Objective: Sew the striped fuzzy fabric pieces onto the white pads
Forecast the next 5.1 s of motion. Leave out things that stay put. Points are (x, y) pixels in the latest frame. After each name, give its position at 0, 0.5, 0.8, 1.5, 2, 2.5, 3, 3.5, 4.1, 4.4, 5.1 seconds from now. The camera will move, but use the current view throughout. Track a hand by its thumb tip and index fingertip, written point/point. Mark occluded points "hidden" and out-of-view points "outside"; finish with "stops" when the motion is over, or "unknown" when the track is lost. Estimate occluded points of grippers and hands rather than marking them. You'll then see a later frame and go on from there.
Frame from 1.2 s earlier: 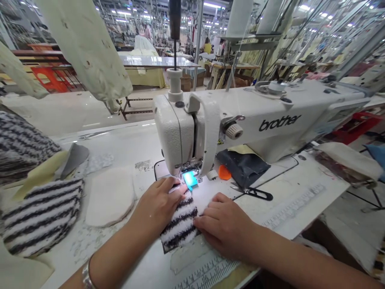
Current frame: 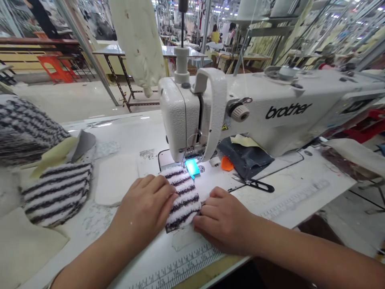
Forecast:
striped fuzzy piece with white pad backing: (178, 198) (179, 196) (178, 193) (179, 193) (179, 190) (171, 180) (170, 177) (169, 173) (167, 175) (170, 183) (166, 184)
left hand: (175, 196)/(175, 198) (179, 196)/(178, 201) (188, 215)/(186, 225) (191, 210)/(194, 214) (190, 195)/(196, 190) (185, 180)/(190, 180) (185, 175)/(186, 181) (180, 171)/(178, 177) (179, 174)/(179, 175) (183, 178)/(181, 173) (159, 173)/(160, 176)
right hand: (199, 221)/(198, 224) (202, 225)/(198, 228) (200, 223)/(201, 228) (202, 216)/(203, 219) (201, 208)/(201, 213) (194, 195)/(195, 197) (194, 192)/(195, 192) (196, 182)/(193, 184) (194, 191)/(191, 191) (199, 188)/(195, 191) (190, 192)/(189, 189)

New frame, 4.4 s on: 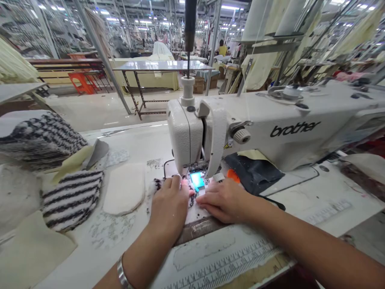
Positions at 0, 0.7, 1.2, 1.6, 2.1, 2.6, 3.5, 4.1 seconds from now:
striped fuzzy piece with white pad backing: (174, 195) (171, 195) (176, 194) (182, 193) (179, 191) (175, 187) (175, 193) (185, 204)
left hand: (188, 190)/(186, 185) (165, 184)/(166, 187) (184, 197)/(193, 195) (184, 196)/(194, 194) (187, 193)/(194, 189) (180, 187)/(190, 190) (183, 191)/(192, 192) (182, 197)/(190, 191)
right hand: (203, 203)/(200, 205) (195, 206)/(194, 202) (197, 211)/(202, 212) (197, 212)/(199, 213) (196, 204)/(201, 206) (197, 197)/(199, 199) (203, 194)/(201, 196) (208, 203)/(206, 206)

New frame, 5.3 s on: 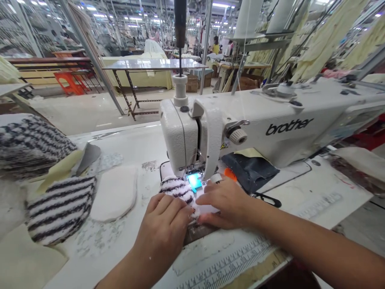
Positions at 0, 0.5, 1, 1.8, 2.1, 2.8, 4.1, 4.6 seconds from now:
striped fuzzy piece with white pad backing: (179, 201) (180, 202) (178, 198) (170, 182) (169, 181) (166, 173) (159, 207) (169, 254)
left hand: (188, 213)/(194, 214) (191, 209)/(197, 201) (186, 199)/(193, 189) (185, 191)/(192, 189) (185, 190)/(187, 192) (178, 175)/(176, 183) (153, 201)/(158, 207) (138, 238)/(150, 223)
right hand: (198, 220)/(197, 205) (194, 219)/(205, 223) (193, 207)/(200, 210) (194, 194)/(196, 197) (193, 194)/(196, 197) (190, 197)/(191, 195) (209, 247)/(198, 235) (208, 263)/(208, 192)

